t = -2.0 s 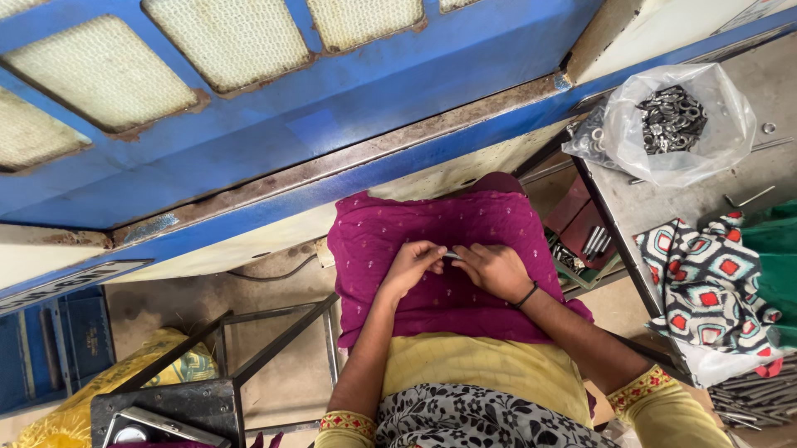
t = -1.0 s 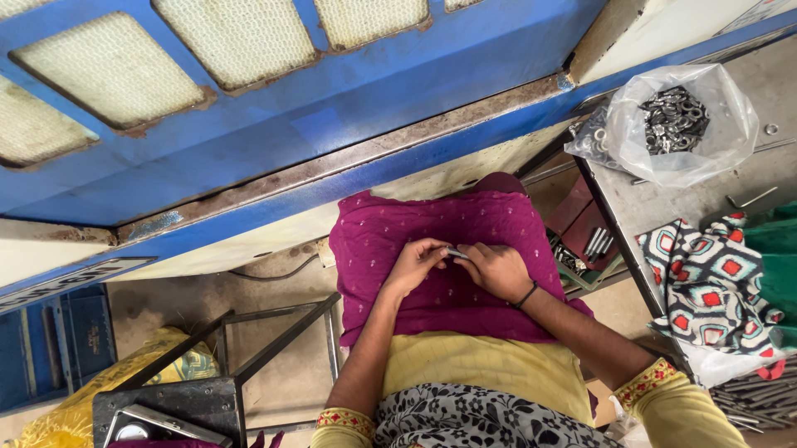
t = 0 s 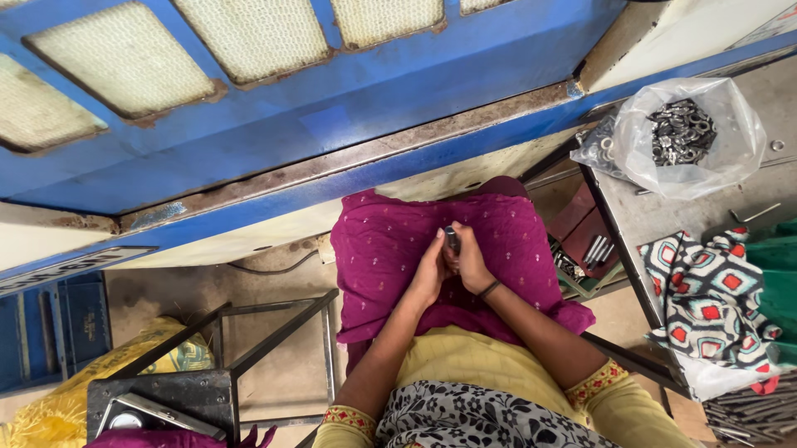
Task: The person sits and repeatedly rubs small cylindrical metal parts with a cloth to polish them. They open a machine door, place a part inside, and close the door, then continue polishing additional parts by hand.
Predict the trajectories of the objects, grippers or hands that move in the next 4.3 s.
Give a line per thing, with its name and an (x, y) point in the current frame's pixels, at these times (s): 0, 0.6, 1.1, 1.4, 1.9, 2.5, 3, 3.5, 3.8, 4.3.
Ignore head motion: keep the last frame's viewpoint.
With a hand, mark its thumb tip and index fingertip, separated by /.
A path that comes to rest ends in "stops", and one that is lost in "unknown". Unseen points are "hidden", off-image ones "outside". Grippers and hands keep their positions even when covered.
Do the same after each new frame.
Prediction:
right hand: (459, 225)/(455, 255) (447, 229)/(445, 255) (448, 230)/(446, 256) (451, 228)/(445, 245) (447, 230)/(444, 259) (441, 238)/(442, 253) (449, 229)/(444, 252) stops

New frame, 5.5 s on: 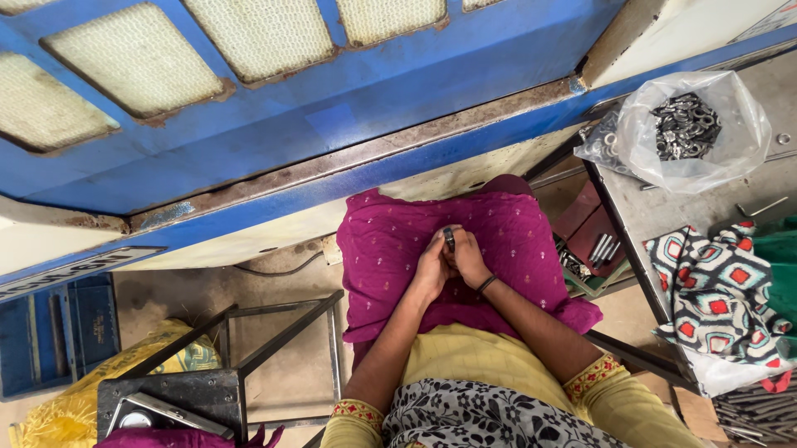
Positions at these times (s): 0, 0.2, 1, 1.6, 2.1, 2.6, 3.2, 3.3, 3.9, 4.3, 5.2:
short cylindrical metal rod: (450, 240) (451, 238) (468, 244) (468, 239) (465, 248) (464, 244) (461, 248) stops
left hand: (440, 235)/(456, 229) (436, 227)/(457, 233) (448, 238)/(465, 238) (449, 236)/(459, 231) (452, 250)/(454, 244) (449, 250)/(451, 240) (445, 238)/(449, 245) (444, 242)/(450, 240) (445, 243)/(448, 247) (446, 245)/(444, 254) (450, 248)/(454, 239)
right hand: (457, 229)/(449, 249) (461, 224)/(446, 244) (478, 243)/(468, 226) (478, 241)/(472, 228) (470, 249)/(468, 238) (470, 249)/(472, 242) (461, 256)/(466, 243) stops

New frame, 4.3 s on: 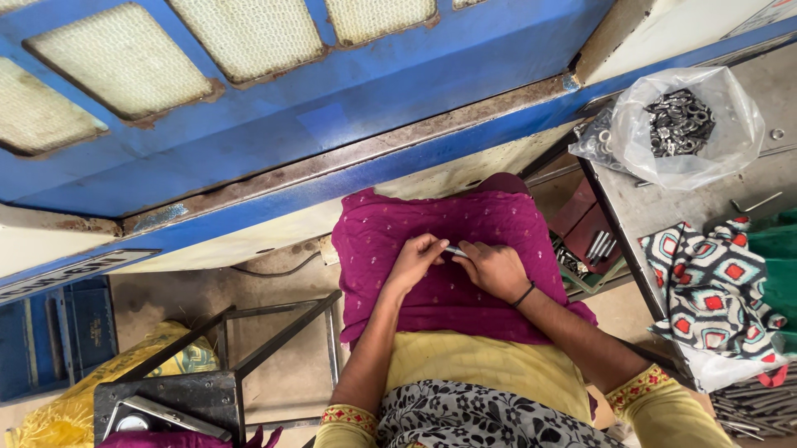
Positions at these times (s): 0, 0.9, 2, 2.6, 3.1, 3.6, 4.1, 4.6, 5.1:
left hand: (445, 243)/(443, 252) (449, 247)/(452, 238) (453, 250)/(464, 248) (455, 244)/(465, 246) (458, 242)/(471, 239) (457, 242)/(470, 241) (446, 237)/(463, 236) (450, 247)/(456, 246) (452, 253)/(458, 250)
right hand: (456, 259)/(462, 244) (454, 254)/(462, 244) (461, 255)/(469, 249) (465, 247)/(473, 251) (466, 241)/(475, 248) (467, 243)/(471, 247) (462, 242)/(475, 233) (461, 243)/(472, 245) (467, 240)/(473, 244)

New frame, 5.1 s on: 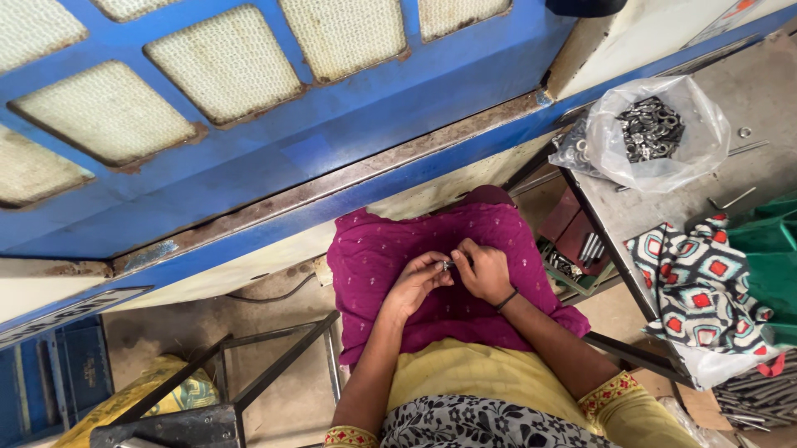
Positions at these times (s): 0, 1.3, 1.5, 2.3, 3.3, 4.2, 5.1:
short cylindrical metal rod: (450, 264) (450, 266) (507, 265) (589, 256) (561, 159) (577, 22) (459, 69)
blue sliding machine door with grid windows: (255, 116) (255, 116) (255, 116) (255, 116) (255, 116) outside outside
left hand: (441, 264)/(447, 261) (437, 264)/(446, 250) (470, 258)/(479, 242) (588, 245)/(600, 245) (608, 144)/(598, 77) outside (489, 18)/outside
right hand: (454, 251)/(460, 254) (443, 270)/(449, 259) (496, 261)/(499, 253) (603, 276)/(614, 256) (644, 184)/(658, 156) (616, 172)/(647, 152) (645, 158)/(650, 150)

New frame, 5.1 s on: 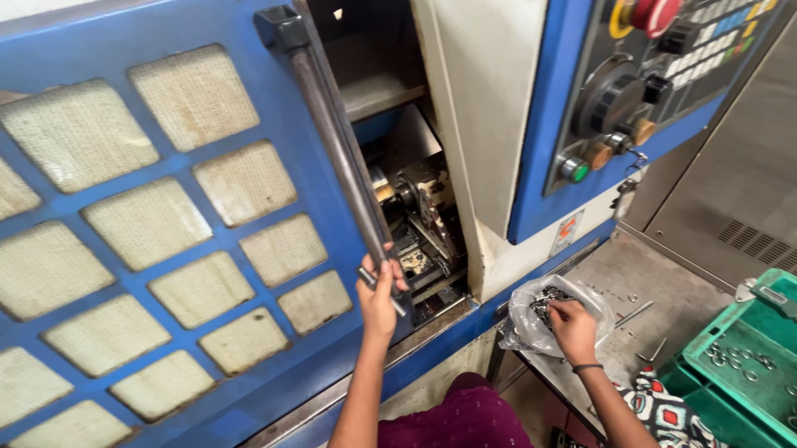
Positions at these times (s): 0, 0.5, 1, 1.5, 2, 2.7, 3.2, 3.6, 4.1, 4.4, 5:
short cylindrical metal rod: (380, 290) (251, 361) outside outside outside outside outside outside outside outside outside
blue sliding machine door with grid windows: (168, 236) (58, 295) outside outside outside outside outside outside outside outside outside
small metal ring: (549, 305) (479, 302) hidden hidden hidden hidden (179, 283) (178, 283) (163, 296) (161, 298) (163, 303)
left hand: (389, 260)/(393, 245) (253, 326)/(257, 305) (77, 417)/(83, 399) outside outside outside outside outside outside stops
right hand: (550, 309)/(551, 302) (488, 303)/(481, 298) (368, 368)/(360, 367) (342, 387)/(336, 386) (194, 296)/(176, 318) (171, 296)/(163, 316) (193, 275)/(187, 280) (188, 277)/(184, 279) (173, 288)/(166, 292) (174, 288)/(165, 294) (177, 295)/(168, 299)

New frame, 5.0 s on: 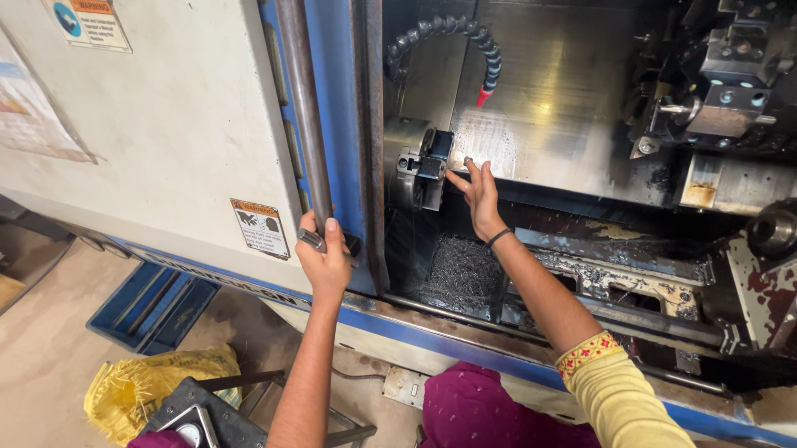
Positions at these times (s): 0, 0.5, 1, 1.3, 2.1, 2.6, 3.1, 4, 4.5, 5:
short cylindrical metal rod: (321, 245) (316, 252) (317, 250) (316, 250) (310, 255) (381, 257) (515, 282) outside (784, 419) outside
blue sliding machine door with grid windows: (329, 143) (321, 146) (321, 146) (318, 146) (305, 135) (343, 133) (394, 109) (602, 114) (624, 184) (612, 256)
left hand: (333, 218)/(334, 208) (325, 224)/(326, 212) (327, 223)/(327, 211) (325, 222)/(325, 211) (318, 226)/(317, 214) (396, 229)/(390, 218) (541, 258)/(526, 233) outside outside/(794, 337) outside
right hand: (489, 164)/(468, 159) (497, 170)/(470, 163) (487, 171)/(468, 164) (481, 167)/(469, 161) (472, 169)/(459, 161) (468, 158)/(458, 152) (638, 266)/(645, 262) outside outside outside

